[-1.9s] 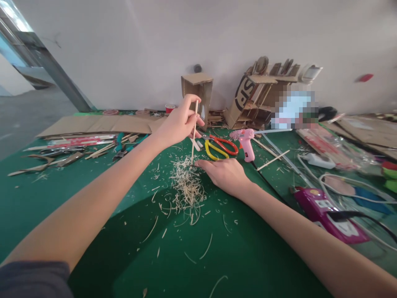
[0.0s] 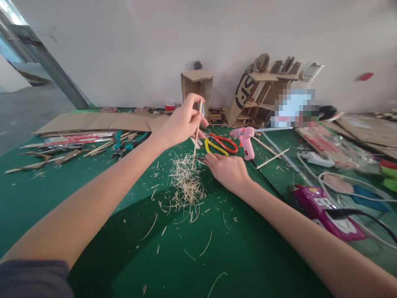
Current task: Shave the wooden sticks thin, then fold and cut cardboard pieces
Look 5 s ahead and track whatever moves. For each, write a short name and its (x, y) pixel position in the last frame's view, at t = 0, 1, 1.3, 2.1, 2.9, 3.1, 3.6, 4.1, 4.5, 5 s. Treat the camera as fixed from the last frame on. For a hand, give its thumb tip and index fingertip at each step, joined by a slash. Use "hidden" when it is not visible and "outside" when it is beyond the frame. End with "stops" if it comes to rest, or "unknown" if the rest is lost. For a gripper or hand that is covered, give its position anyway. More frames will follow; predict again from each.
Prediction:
small craft knife: (201, 160) (199, 162) (201, 160) (200, 164) (199, 166) (200, 161) (200, 161) (199, 168) (200, 164) (200, 164)
left hand: (204, 118)/(206, 102) (204, 119)/(206, 103) (205, 119)/(206, 104) (207, 119)/(206, 108) (206, 118)/(203, 120) stops

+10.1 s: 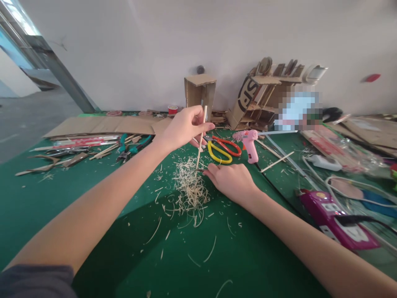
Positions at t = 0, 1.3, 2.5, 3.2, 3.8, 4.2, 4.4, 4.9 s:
small craft knife: (201, 171) (200, 170) (199, 176) (201, 178) (203, 178) (205, 178) (207, 172) (210, 147)
left hand: (216, 126)/(203, 126) (219, 128)/(205, 128) (222, 128)/(204, 128) (218, 124)/(203, 129) (217, 115)/(211, 123) (210, 111)/(209, 101) (213, 115)/(215, 103) (212, 113)/(214, 107)
right hand: (207, 170)/(216, 172) (206, 170)/(214, 171) (204, 176)/(213, 177) (206, 178)/(214, 180) (209, 177)/(217, 183) (209, 178)/(218, 183) (213, 171)/(221, 175) (217, 148)/(224, 151)

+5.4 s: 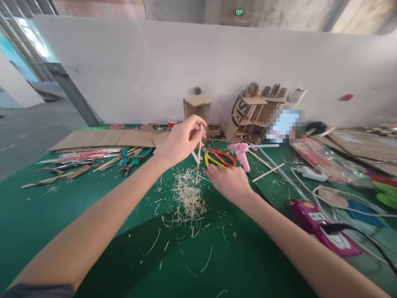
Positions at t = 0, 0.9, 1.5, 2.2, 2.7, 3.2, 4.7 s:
small craft knife: (203, 170) (204, 161) (204, 161) (198, 182) (205, 160) (199, 177) (203, 165)
left hand: (202, 133)/(206, 129) (204, 132)/(208, 130) (205, 133)/(211, 131) (204, 133)/(210, 132) (207, 134)/(214, 132) (205, 134)/(212, 131) (207, 135)/(212, 127)
right hand: (207, 172)/(215, 174) (208, 166)/(214, 170) (209, 162)/(216, 166) (202, 183)/(208, 185) (211, 161)/(217, 167) (202, 179)/(208, 180) (207, 167)/(213, 172)

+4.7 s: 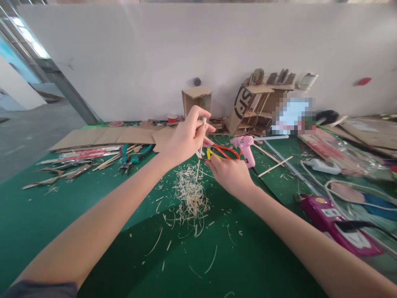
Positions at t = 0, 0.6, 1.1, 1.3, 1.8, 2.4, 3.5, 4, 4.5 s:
small craft knife: (204, 161) (201, 165) (201, 164) (199, 175) (205, 159) (198, 178) (204, 159) (203, 158) (204, 174)
right hand: (208, 162)/(215, 167) (205, 166)/(212, 169) (204, 166)/(211, 169) (201, 173)/(208, 175) (209, 162)/(216, 165) (202, 176)/(208, 177) (209, 162)/(215, 165) (208, 161)/(214, 165) (208, 172)/(215, 176)

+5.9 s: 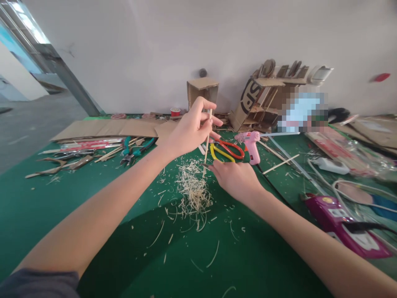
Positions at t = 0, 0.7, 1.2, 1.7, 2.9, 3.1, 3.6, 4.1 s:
small craft knife: (207, 166) (207, 177) (211, 171) (209, 176) (210, 174) (210, 177) (210, 176) (211, 174)
left hand: (215, 123)/(218, 110) (211, 123)/(214, 109) (208, 122)/(209, 108) stops
right hand: (211, 168)/(219, 172) (214, 176)/(221, 180) (216, 174)/(225, 177) (217, 178)/(226, 180) (218, 175)/(226, 177) (218, 178)/(226, 180) (218, 176)/(227, 178) (218, 174)/(226, 177)

